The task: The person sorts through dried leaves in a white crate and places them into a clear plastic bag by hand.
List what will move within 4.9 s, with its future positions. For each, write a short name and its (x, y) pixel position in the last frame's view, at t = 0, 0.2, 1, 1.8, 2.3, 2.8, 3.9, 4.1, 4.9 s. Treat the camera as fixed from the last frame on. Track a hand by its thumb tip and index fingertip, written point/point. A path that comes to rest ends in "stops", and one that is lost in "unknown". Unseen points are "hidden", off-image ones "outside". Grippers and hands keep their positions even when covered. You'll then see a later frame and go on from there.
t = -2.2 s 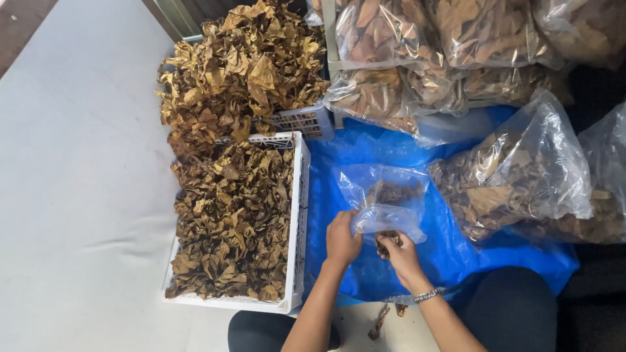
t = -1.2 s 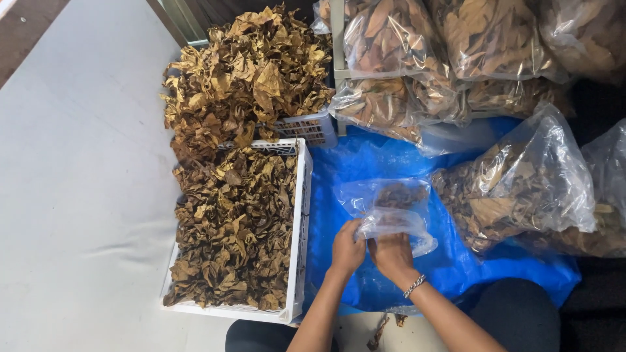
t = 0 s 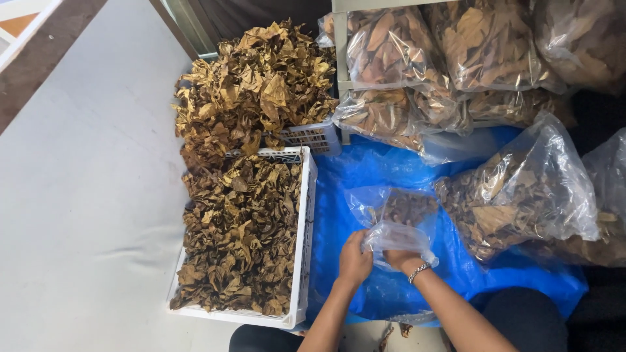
handful of dried leaves: hidden hidden hidden hidden hidden hidden (248, 217) (240, 216) (251, 203)
left hand: (369, 245)/(372, 232) (369, 245)/(374, 233) (374, 267)/(350, 241) (253, 265)/(239, 255) (250, 268)/(236, 255) (246, 264)/(234, 255) (238, 266)/(225, 255) stops
right hand: (384, 247)/(386, 230) (390, 241)/(386, 220) (393, 292)/(385, 284) (351, 302)/(345, 294) (285, 276)/(281, 254) (254, 246)/(247, 206) (247, 224)/(241, 220) (233, 223)/(231, 216) (250, 199)/(245, 191)

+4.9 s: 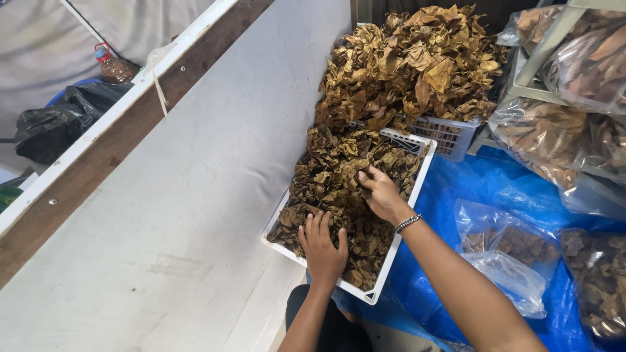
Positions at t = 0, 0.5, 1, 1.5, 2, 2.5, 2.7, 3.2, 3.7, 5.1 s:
small clear plastic bag: (507, 255) (507, 255) (507, 255) (507, 255) (507, 255) (509, 256) (513, 257) (517, 259) (509, 259) (516, 245)
handful of dried leaves: (359, 177) (356, 180) (404, 216) (505, 328) (500, 313) (510, 267) (514, 247) hidden hidden hidden
left hand: (342, 229)/(330, 214) (343, 229)/(330, 214) (343, 230)/(328, 216) (366, 245)/(356, 231) (474, 271)/(462, 239) (478, 267)/(481, 258) (481, 264)/(485, 257) (482, 262)/(491, 254) (489, 254)/(492, 252) (517, 288)/(536, 255)
right hand: (361, 174)/(357, 164) (352, 175)/(350, 163) (408, 209)/(397, 198) (516, 325)/(498, 304) (508, 312)/(501, 298) (507, 261)/(516, 257) (501, 251)/(532, 238) (475, 283)/(486, 274) (503, 266)/(499, 251) (493, 258)/(494, 261)

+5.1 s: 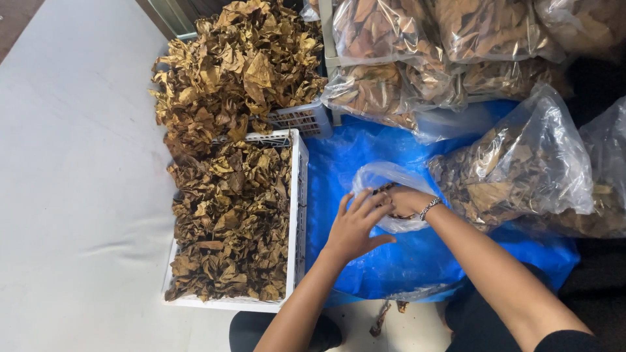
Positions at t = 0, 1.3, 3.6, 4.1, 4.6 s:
small clear plastic bag: (393, 195) (384, 194) (378, 214) stops
left hand: (393, 239)/(393, 206) (368, 204)/(372, 198) (230, 228)/(212, 224) (239, 223)/(197, 204) (210, 228)/(208, 215)
right hand: (388, 210)/(392, 211) (387, 197)/(380, 206) unknown

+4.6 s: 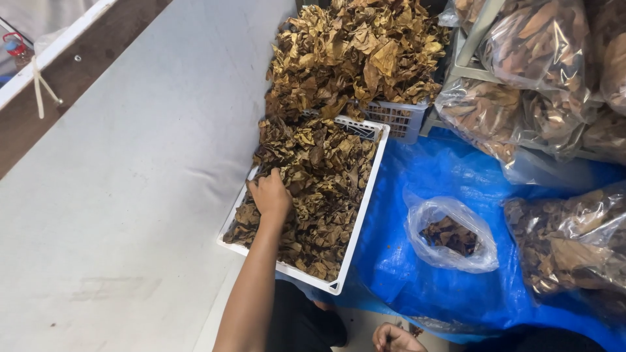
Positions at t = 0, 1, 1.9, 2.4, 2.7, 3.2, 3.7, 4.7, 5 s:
small clear plastic bag: (451, 233) (451, 233) (451, 233) (451, 233) (457, 235) (463, 232) (453, 231) (440, 227) (441, 238)
handful of dried leaves: (264, 176) (353, 173) (459, 238) (465, 262) (438, 238) (440, 226) (433, 219) hidden hidden
left hand: (277, 191)/(279, 180) (350, 184)/(345, 166) (464, 260)/(439, 221) (432, 229)/(410, 206) (424, 227)/(425, 218) (433, 218)/(436, 213) (417, 212)/(419, 207) (426, 227)/(417, 205) (423, 241)/(406, 213)

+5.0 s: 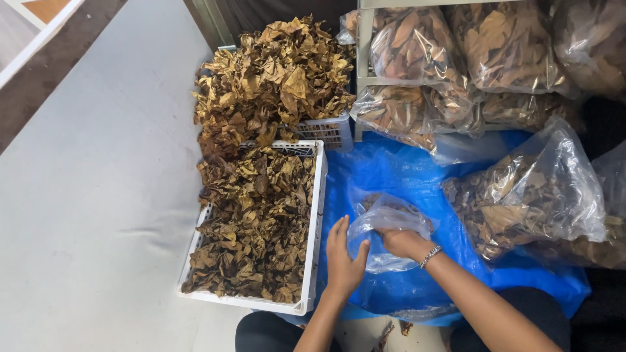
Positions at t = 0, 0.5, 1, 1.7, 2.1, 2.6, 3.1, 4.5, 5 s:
handful of dried leaves: hidden hidden hidden hidden hidden (263, 198) (265, 200) (255, 197) (252, 190)
left hand: (366, 239)/(348, 216) (354, 266)/(335, 241) (276, 270)/(269, 257) (270, 265)/(259, 254) (268, 263)/(258, 253) stops
right hand: (384, 237)/(371, 230) (389, 281)/(381, 267) (359, 337)/(352, 323) (277, 266)/(281, 217) (249, 234)/(251, 178) (258, 229)/(246, 193) (261, 228)/(259, 205) (251, 208)/(250, 194) (240, 202)/(246, 186)

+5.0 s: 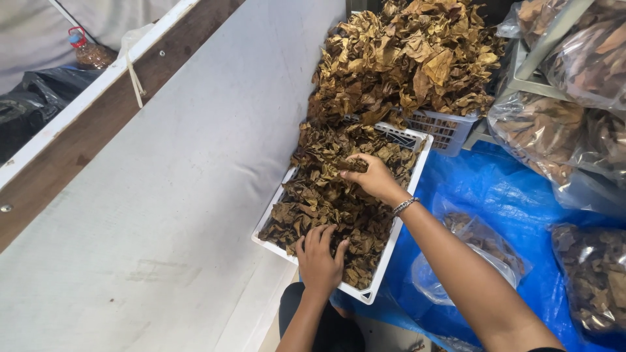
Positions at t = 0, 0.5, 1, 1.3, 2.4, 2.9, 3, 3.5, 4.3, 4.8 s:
small clear plastic bag: (473, 255) (473, 255) (473, 255) (473, 255) (484, 263) (488, 265) (489, 266) (503, 259) (495, 260) (493, 259)
handful of dried leaves: (352, 166) (362, 166) (370, 169) (395, 182) (484, 319) (478, 294) (480, 285) (488, 256) (477, 254) (474, 255)
left hand: (346, 239)/(335, 227) (346, 240)/(335, 228) (346, 229)/(337, 219) (361, 213)/(353, 204) (440, 261)/(438, 248) (457, 260)/(457, 257) (461, 261)/(461, 259) (466, 247)/(468, 247) (457, 231)/(457, 233) (463, 236)/(463, 235)
right hand: (339, 175)/(345, 160) (348, 172)/(353, 163) (355, 172)/(366, 160) (380, 181)/(384, 171) (474, 307)/(473, 305) (468, 270)/(472, 271) (473, 264)/(474, 266) (473, 257)/(489, 260) (463, 274)/(467, 280) (441, 267)/(451, 256)

